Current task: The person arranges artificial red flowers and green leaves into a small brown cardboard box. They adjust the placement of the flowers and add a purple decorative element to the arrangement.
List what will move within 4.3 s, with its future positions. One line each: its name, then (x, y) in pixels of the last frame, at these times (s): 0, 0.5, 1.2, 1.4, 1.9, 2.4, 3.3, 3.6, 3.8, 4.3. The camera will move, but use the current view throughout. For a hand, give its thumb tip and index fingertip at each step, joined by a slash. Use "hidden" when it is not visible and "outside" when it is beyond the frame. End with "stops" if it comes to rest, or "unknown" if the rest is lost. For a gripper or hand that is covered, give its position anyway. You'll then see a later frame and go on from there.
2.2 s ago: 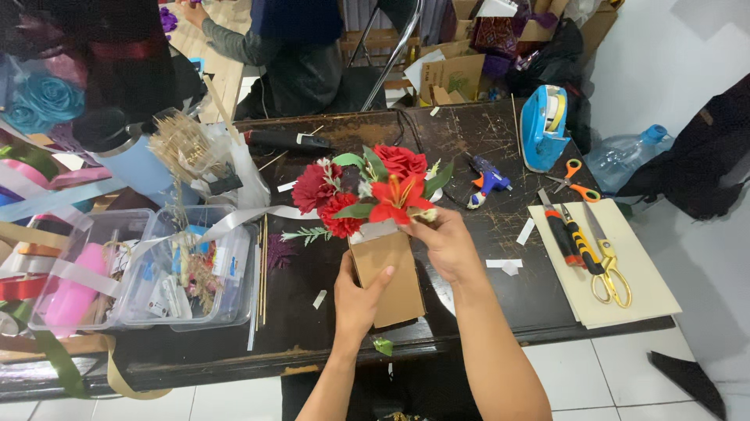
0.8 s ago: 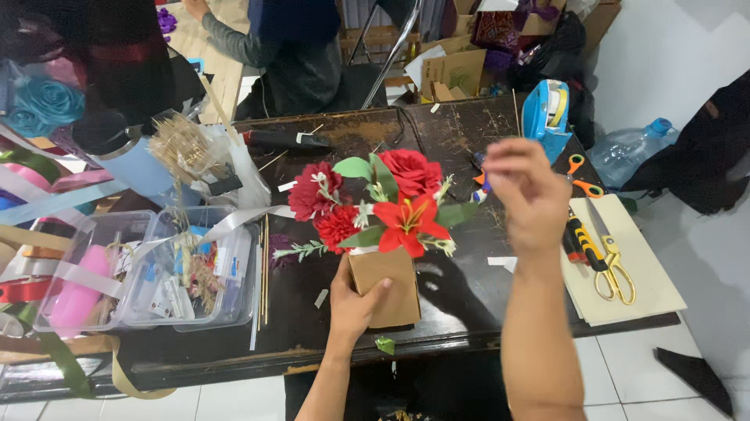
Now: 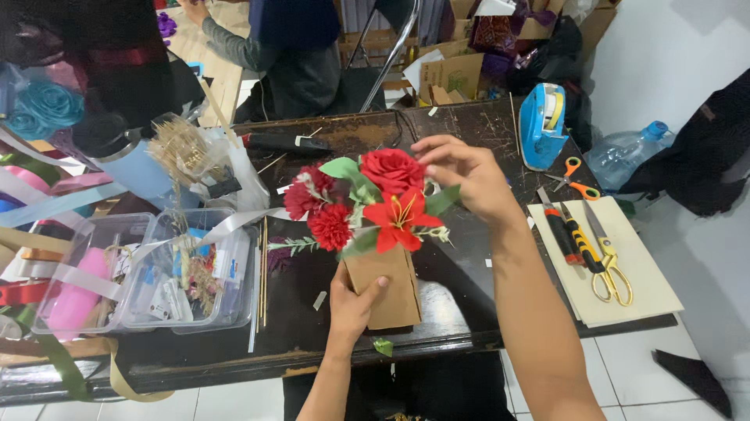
red artificial flower arrangement in brown cardboard box: (377, 232) (366, 228) (368, 229) (366, 229) (369, 185) (379, 172) (373, 173) stops
left hand: (394, 276)/(374, 260) (388, 273)/(365, 254) (388, 271)/(360, 249) (386, 270)/(360, 247) (358, 234)/(348, 211) (346, 215)/(348, 201) (338, 152)/(325, 108) (359, 150)/(337, 111) (357, 150)/(337, 126) (352, 136)/(334, 111)
right hand: (422, 171)/(417, 162) (472, 173)/(464, 164) (401, 239)/(398, 218) (475, 222)/(470, 204) (387, 239)/(389, 199) (375, 230)/(397, 203) (395, 125)/(380, 96) (371, 134)/(366, 118) (375, 115)/(382, 106) (413, 67)/(396, 66)

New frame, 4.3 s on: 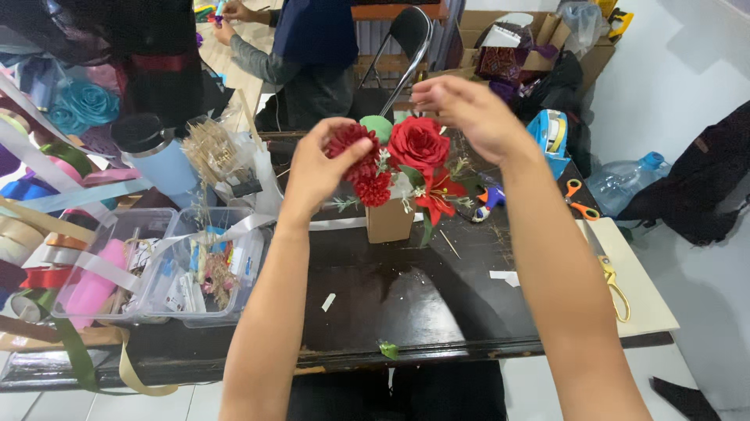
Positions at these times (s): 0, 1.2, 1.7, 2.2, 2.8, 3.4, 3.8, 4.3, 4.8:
red artificial flower arrangement in brown cardboard box: (389, 179) (412, 179) (415, 176) (396, 176) (399, 175) (386, 174) stops
left hand: (373, 145)/(357, 122) (409, 180)/(408, 163) (299, 280)/(306, 283) (293, 372)/(299, 390) (322, 194)/(311, 181) (350, 177)/(332, 158) (373, 189)/(341, 165) (389, 201)/(345, 165) (339, 199)/(321, 166)
right hand: (433, 86)/(417, 84) (440, 188)/(448, 159) (503, 176)/(488, 166) (472, 193)/(464, 190) (488, 170)/(462, 168) (430, 193)/(439, 174) (428, 189)/(443, 167) (415, 198)/(433, 171) (445, 199)/(446, 178)

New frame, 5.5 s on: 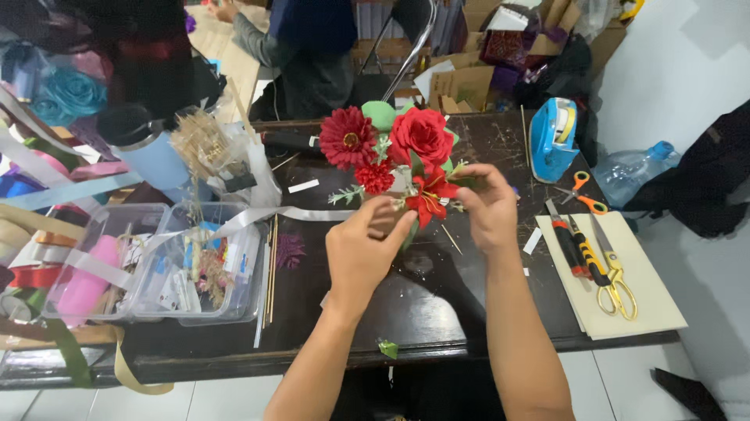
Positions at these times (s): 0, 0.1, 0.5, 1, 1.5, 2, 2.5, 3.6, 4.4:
red artificial flower arrangement in brown cardboard box: (390, 172) (387, 169) (391, 168) (389, 169) (388, 168) (392, 165) (388, 162) (384, 181) (428, 180)
left hand: (419, 216)/(396, 202) (424, 204)/(397, 192) (400, 189)/(396, 186) (394, 191)/(391, 190) (394, 192)/(388, 195) (418, 190)/(400, 167) (392, 174)/(381, 164) (374, 231)/(362, 207) (461, 208)/(410, 197)
right hand: (454, 189)/(460, 171) (442, 186)/(450, 173) (433, 132)/(442, 117) (432, 146)/(437, 128) (441, 138)/(442, 119) (436, 144)/(445, 117) (437, 145)/(446, 120) (443, 217)/(439, 205) (428, 131)/(422, 102)

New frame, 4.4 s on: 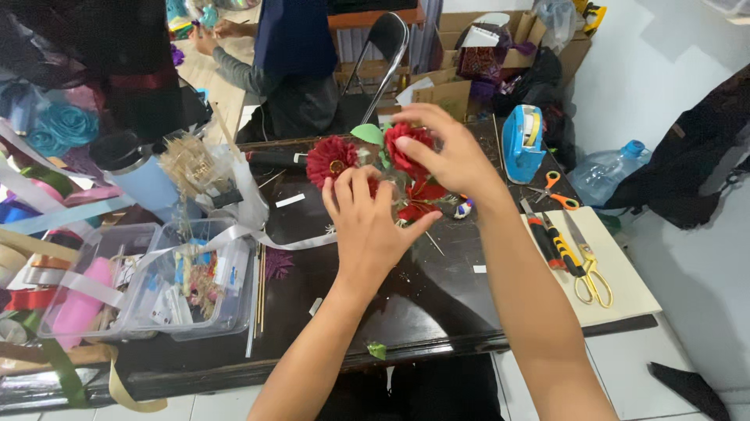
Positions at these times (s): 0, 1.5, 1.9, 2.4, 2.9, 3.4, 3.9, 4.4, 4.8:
red artificial flower arrangement in brown cardboard box: (387, 178) (376, 186) (372, 191) (372, 190) (379, 192) (373, 189) (377, 190) (370, 202) (369, 216)
left hand: (434, 210)/(386, 201) (381, 192)/(371, 193) (337, 184)/(337, 181) (353, 175)/(362, 162) (397, 178)/(388, 155) (341, 152)/(344, 133) (295, 227)/(304, 221) (422, 251)/(380, 225) (386, 249)/(372, 233)
right hand: (399, 141)/(393, 116) (412, 159)/(400, 136) (398, 195)/(395, 142) (393, 185)/(386, 152) (411, 169)/(410, 131) (437, 164)/(436, 149) (428, 183)/(431, 168) (396, 251)/(397, 229) (404, 270)/(400, 256)

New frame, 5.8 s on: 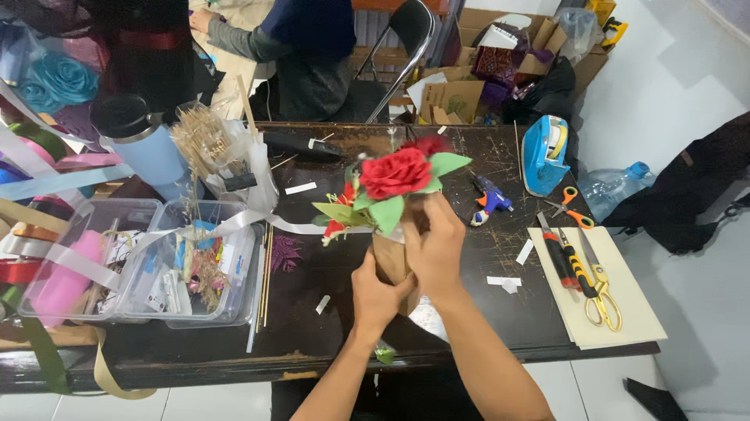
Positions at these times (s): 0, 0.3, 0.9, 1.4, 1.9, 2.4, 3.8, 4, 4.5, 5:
red artificial flower arrangement in brown cardboard box: (389, 220) (392, 224) (382, 221) (380, 213) (391, 170) (400, 162) (428, 232) (419, 207) (416, 189) (430, 196)
left hand: (417, 276)/(388, 246) (410, 271)/(386, 244) (405, 268)/(387, 247) (401, 253)/(379, 236) (409, 219)/(379, 196) (390, 207)/(379, 193) (322, 173)/(360, 145) (318, 137)/(364, 115) (321, 142)/(373, 117) (383, 175)/(381, 140)
right hand: (408, 211)/(406, 212) (403, 212)/(396, 207) (391, 207)/(391, 207) (425, 204)/(418, 200) (394, 240)/(424, 185) (407, 208)/(422, 180) (522, 183)/(473, 155) (525, 174)/(476, 149) (507, 176)/(470, 155) (544, 197)/(509, 176)

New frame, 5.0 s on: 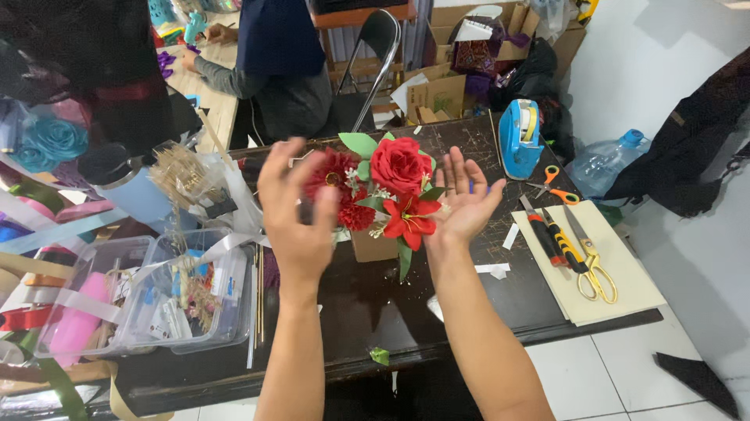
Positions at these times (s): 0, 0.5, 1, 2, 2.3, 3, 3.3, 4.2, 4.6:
red artificial flower arrangement in brown cardboard box: (377, 199) (378, 195) (386, 197) (362, 193) (354, 198) (372, 189) (386, 185) stops
left hand: (327, 186)/(323, 154) (414, 204)/(400, 156) (420, 227)/(401, 152) (332, 186)/(305, 144) (305, 152)/(314, 128) (349, 167)/(349, 133) (387, 174)/(396, 145) (393, 186)/(387, 147) (391, 208)/(379, 137)
right hand: (506, 182)/(471, 166) (504, 151)/(472, 150) (401, 155)/(394, 132) (418, 151)/(421, 125) (411, 190)/(403, 159) (471, 138)/(452, 120) (477, 133)/(448, 118) (512, 180)/(475, 165) (486, 171)/(455, 156)

